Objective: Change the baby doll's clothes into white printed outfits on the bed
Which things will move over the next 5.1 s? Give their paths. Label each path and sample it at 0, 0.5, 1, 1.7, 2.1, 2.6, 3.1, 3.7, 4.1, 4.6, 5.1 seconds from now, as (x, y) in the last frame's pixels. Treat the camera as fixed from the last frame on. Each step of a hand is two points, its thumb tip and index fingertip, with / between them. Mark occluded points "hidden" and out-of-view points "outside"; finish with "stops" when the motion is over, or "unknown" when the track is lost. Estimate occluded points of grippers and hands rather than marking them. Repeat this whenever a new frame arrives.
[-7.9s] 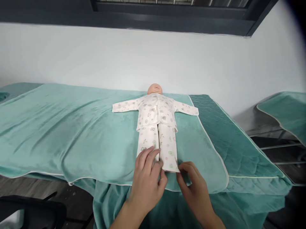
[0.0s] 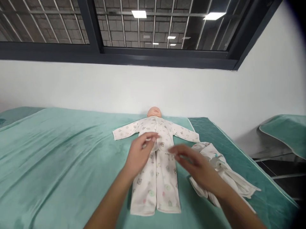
white printed baby shirt: (158, 129) (156, 133) (156, 135) stops
left hand: (154, 138)/(159, 137) (154, 119)/(157, 116) (153, 119)/(155, 117) (153, 119)/(156, 117) (153, 119)/(156, 116) (153, 120)/(157, 116) (153, 121)/(159, 119) (154, 124)/(157, 122) (155, 125)/(157, 121) (155, 125)/(158, 122) (156, 128)/(160, 124)
right hand: (179, 156)/(173, 154) (160, 121)/(158, 118) (159, 121)/(157, 117) (159, 121)/(156, 118) (158, 121)/(155, 118) (159, 121)/(156, 117) (161, 121)/(160, 118) (160, 129)/(158, 126) (159, 129)/(156, 125) (159, 129)/(157, 125) (161, 128)/(162, 123)

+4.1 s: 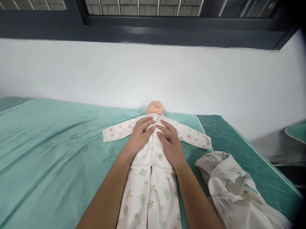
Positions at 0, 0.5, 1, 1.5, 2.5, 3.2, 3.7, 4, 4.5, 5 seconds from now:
white printed baby shirt: (154, 142) (154, 142) (156, 144) (154, 144) (154, 145) (146, 138) (136, 127) (128, 134) (130, 138) (125, 145)
left hand: (154, 127)/(158, 122) (154, 127)/(159, 123) (155, 131)/(161, 126) (155, 140)/(156, 142) (156, 141)/(156, 143) (141, 126)/(140, 128) (136, 127)/(134, 127) (121, 124)/(122, 126) (134, 127)/(140, 119) (129, 130)/(130, 119)
right hand: (160, 133)/(156, 127) (159, 134)/(157, 127) (163, 132)/(164, 124) (159, 138)/(158, 138) (158, 138)/(159, 139) (166, 134)/(167, 136) (169, 130)/(172, 128) (180, 128)/(179, 128) (169, 126)/(165, 120) (175, 121)/(173, 119)

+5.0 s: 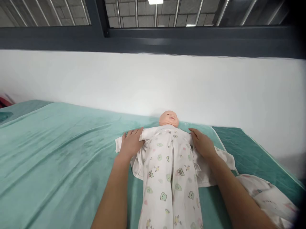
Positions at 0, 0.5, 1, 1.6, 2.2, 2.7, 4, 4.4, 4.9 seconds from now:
white printed baby shirt: (139, 156) (140, 158) (144, 153) (149, 155) (143, 158) (199, 160) (192, 159) (200, 166) (219, 168)
baby doll: (169, 143) (169, 147) (170, 149) (177, 151) (169, 146) (168, 144) (155, 144) (161, 146) (166, 148)
left hand: (143, 140)/(143, 128) (141, 137)/(143, 126) (137, 133)/(140, 129) (137, 137)/(141, 126) (137, 139)/(141, 128) (188, 141)/(190, 141) (186, 137)/(190, 133) (200, 149)/(197, 142) (159, 137)/(160, 133)
right hand: (193, 133)/(189, 130) (148, 136)/(147, 130) (148, 138)/(147, 132) (153, 135)/(154, 131) (190, 143)/(189, 134) (202, 142)/(200, 138) (213, 143)/(212, 139) (223, 150)/(227, 135) (180, 150)/(177, 138)

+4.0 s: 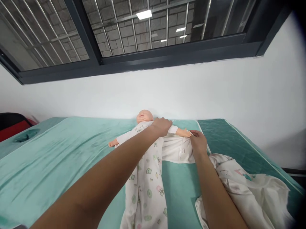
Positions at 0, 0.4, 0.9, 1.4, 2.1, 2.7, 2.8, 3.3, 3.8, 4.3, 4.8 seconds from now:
white printed baby shirt: (178, 149) (179, 153) (192, 153) stops
white printed baby pants: (146, 178) (146, 178) (146, 178) (144, 174) (144, 183) (144, 183) (144, 183) (144, 184) (145, 182) (144, 185) (146, 198)
baby doll: (146, 140) (153, 142) stops
left hand: (165, 131)/(169, 127) (178, 139)/(177, 134) (142, 132)/(144, 130) (148, 137)/(144, 137) (149, 140)/(141, 146) (148, 140)/(142, 145) (148, 140)/(142, 146) (145, 140)/(140, 148) (143, 137)/(138, 147) (142, 137)/(136, 147) (134, 152)/(130, 163)
right hand: (189, 133)/(190, 130) (191, 137)/(192, 125) (156, 139)/(156, 132) (153, 145)/(153, 133) (154, 146)/(154, 142) (153, 146)/(153, 144) (154, 146)/(155, 145) (154, 147)/(160, 151) (154, 146)/(162, 149) (154, 146)/(162, 149) (158, 149)/(164, 154)

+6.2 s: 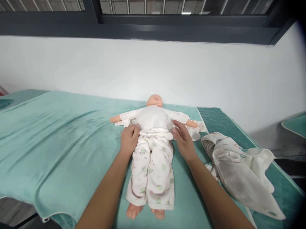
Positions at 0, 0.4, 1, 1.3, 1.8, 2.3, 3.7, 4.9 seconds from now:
left hand: (138, 125)/(134, 135) (139, 125)/(135, 135) (139, 124)/(135, 134) (139, 124)/(135, 134) (139, 124)/(134, 134) (139, 124)/(135, 134) (145, 130)/(143, 134) (137, 133)/(131, 144)
right hand: (173, 130)/(173, 122) (166, 128)/(160, 126) (169, 124)/(166, 121) (168, 124)/(164, 118) (169, 125)/(166, 119) (169, 124)/(168, 118) (159, 136)/(161, 135) (164, 138)/(175, 149)

